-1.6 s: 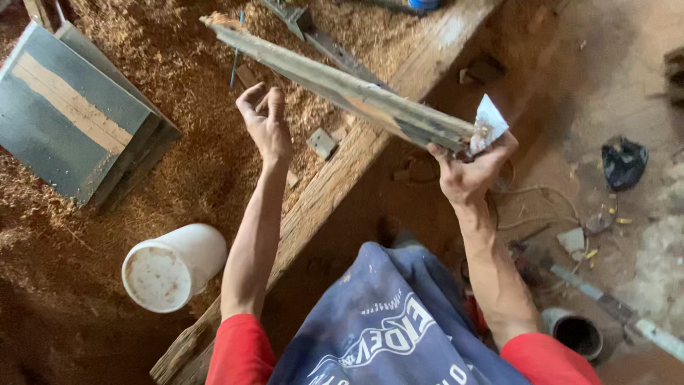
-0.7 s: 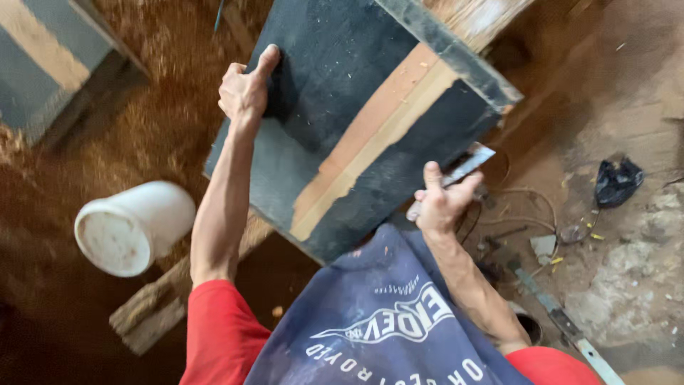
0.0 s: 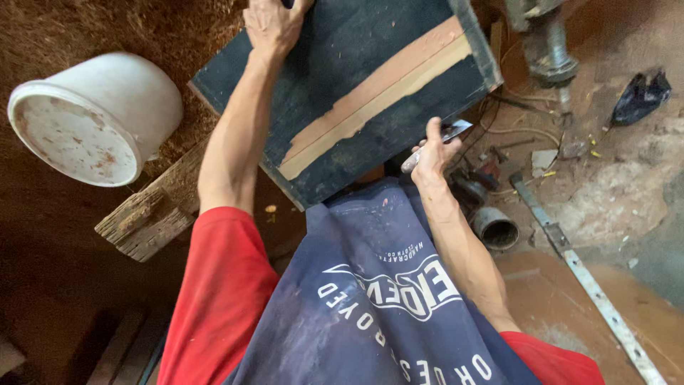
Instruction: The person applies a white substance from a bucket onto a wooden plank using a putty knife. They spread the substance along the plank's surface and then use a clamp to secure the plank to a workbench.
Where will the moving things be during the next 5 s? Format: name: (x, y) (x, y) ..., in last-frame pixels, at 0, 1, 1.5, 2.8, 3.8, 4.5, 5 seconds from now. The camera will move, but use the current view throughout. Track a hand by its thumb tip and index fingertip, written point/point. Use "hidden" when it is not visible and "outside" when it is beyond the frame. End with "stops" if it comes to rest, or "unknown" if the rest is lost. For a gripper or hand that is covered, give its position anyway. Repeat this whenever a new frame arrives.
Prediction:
dark wooden panel with bare wood stripe: (347, 80) (391, 60) (369, 69) (335, 79) (293, 102) stops
metal putty knife: (444, 139) (475, 125) (492, 118) (508, 105) (136, 122) (156, 100) (161, 91)
round white bucket lid: (74, 136) (74, 136) (74, 136) (74, 136) (74, 136) (127, 180) (200, 209)
left hand: outside (274, 27)/(268, 45) (273, 34)/(261, 35) (248, 72)/(236, 69) (221, 168)/(225, 170) (160, 197)/(164, 193) (231, 191)/(224, 187)
right hand: (436, 120)/(439, 127) (473, 105)/(472, 116) (489, 105)/(496, 115) (502, 86)/(520, 90) (162, 143)/(149, 116) (184, 111)/(164, 94) (187, 88)/(186, 73)

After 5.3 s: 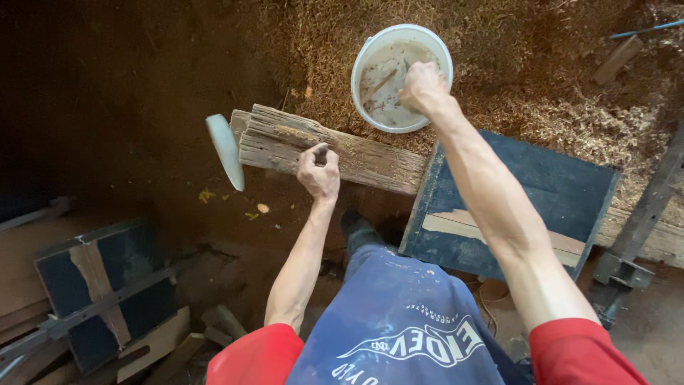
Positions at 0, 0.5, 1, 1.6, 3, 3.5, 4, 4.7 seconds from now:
dark wooden panel with bare wood stripe: (511, 209) (511, 209) (511, 209) (526, 225) (512, 214) (505, 199) (498, 186) (510, 218)
metal putty knife: (407, 71) (422, 84) (475, 163) (469, 230) (450, 212) (429, 193) (419, 184) (473, 221)
left hand: (328, 151)/(322, 145) (335, 163)/(331, 157) (354, 187)/(352, 178) (392, 217)/(380, 195) (419, 171)/(422, 143) unknown
right hand: (408, 89)/(416, 86) (432, 108)/(429, 90) (468, 153)/(470, 161) (465, 241)/(469, 228) (442, 226)/(445, 216) (423, 207)/(425, 197) (411, 202)/(415, 189) (467, 244)/(469, 231)

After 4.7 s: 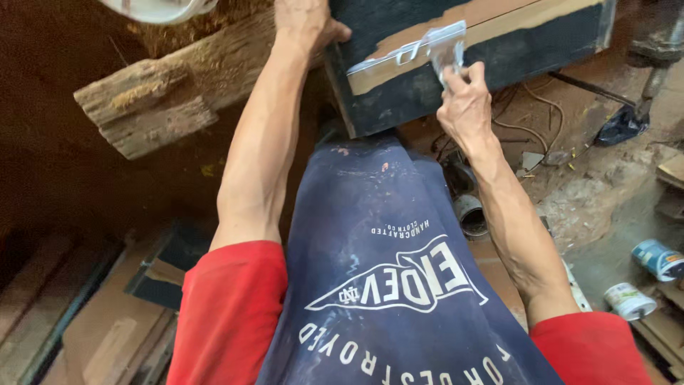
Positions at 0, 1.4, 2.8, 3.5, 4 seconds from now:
dark wooden panel with bare wood stripe: (460, 27) (476, 25) (471, 20) (484, 9) outside
metal putty knife: (447, 53) (507, 38) (506, 34) (505, 36) (594, 0)
left hand: (346, 33)/outside (335, 61)/outside (329, 49)/outside (332, 48)/outside (337, 38)/outside
right hand: (454, 89)/(448, 71) (516, 43)/(510, 43) (514, 56)/(511, 44) (506, 69)/(501, 54) (593, 16)/(592, 9)

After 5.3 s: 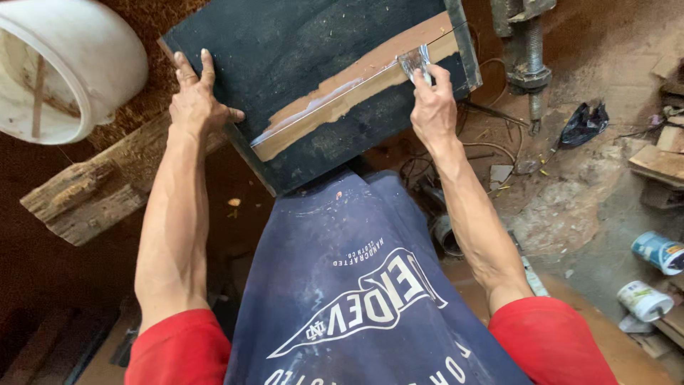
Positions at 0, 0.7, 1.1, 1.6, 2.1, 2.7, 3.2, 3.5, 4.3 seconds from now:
dark wooden panel with bare wood stripe: (326, 70) (331, 69) (334, 65) (344, 47) (341, 42) (334, 51) (326, 65) (321, 70) (320, 67)
metal putty knife: (417, 66) (440, 56) (405, 88) (94, 71) (76, 59) (58, 48) (253, 58) (436, 70) (438, 54)
left hand: (241, 120)/(202, 48) (244, 117)/(207, 45) (246, 115)/(209, 43) (264, 86)/(229, 43) (268, 70)/(244, 44) (272, 105)/(248, 69) (251, 109)/(210, 49) (241, 111)/(202, 44) (237, 111)/(195, 44)
right hand: (418, 86)/(416, 70) (445, 91)/(437, 77) (416, 101)/(411, 86) (145, 97)/(105, 63) (86, 33)/(90, 21) (91, 62)/(76, 46) (275, 84)/(268, 60) (436, 96)/(439, 72) (452, 78)/(442, 56)

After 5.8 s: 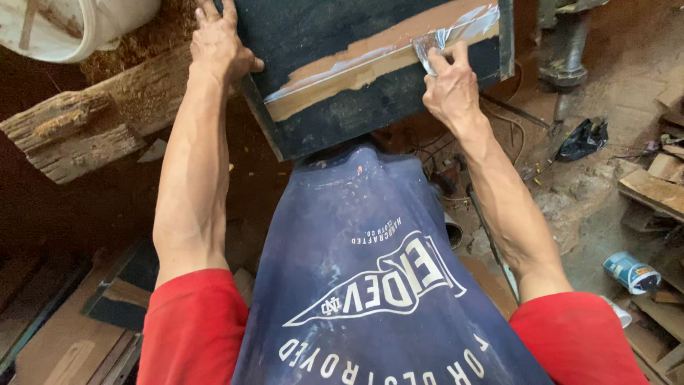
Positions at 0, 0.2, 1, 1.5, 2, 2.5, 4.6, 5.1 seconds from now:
dark wooden panel with bare wood stripe: (369, 48) (365, 46) (367, 40) (358, 42) (355, 33) (360, 30) hidden hidden
metal putty knife: (430, 53) (448, 47) (497, 47) (522, 10) (455, 42) (426, 55) (287, 95) (280, 113)
right hand: (431, 77)/(431, 52) (454, 72)/(452, 55) (519, 63)/(508, 48) (538, 26)/(523, 16) (448, 74)/(453, 49) (432, 56)/(430, 58) (292, 111)/(289, 97) (288, 127)/(283, 110)

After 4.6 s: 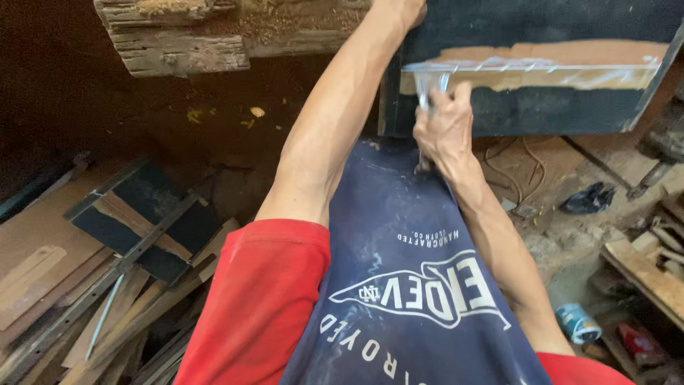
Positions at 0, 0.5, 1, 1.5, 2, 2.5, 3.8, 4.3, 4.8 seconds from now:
dark wooden panel with bare wood stripe: hidden hidden (541, 69) (523, 58) (524, 52) (532, 60) (522, 66) hidden hidden
metal putty knife: (430, 91) (415, 107) (513, 102) (568, 89) (622, 96) (541, 105) (532, 107) (412, 93) (401, 123)
right hand: (426, 108)/(430, 93) (416, 123)/(420, 104) (509, 125)/(514, 99) (563, 119)/(570, 96) (606, 130)/(613, 111) (575, 93)/(573, 94) (542, 85)/(537, 96) (410, 122)/(414, 98) (404, 130)/(406, 115)

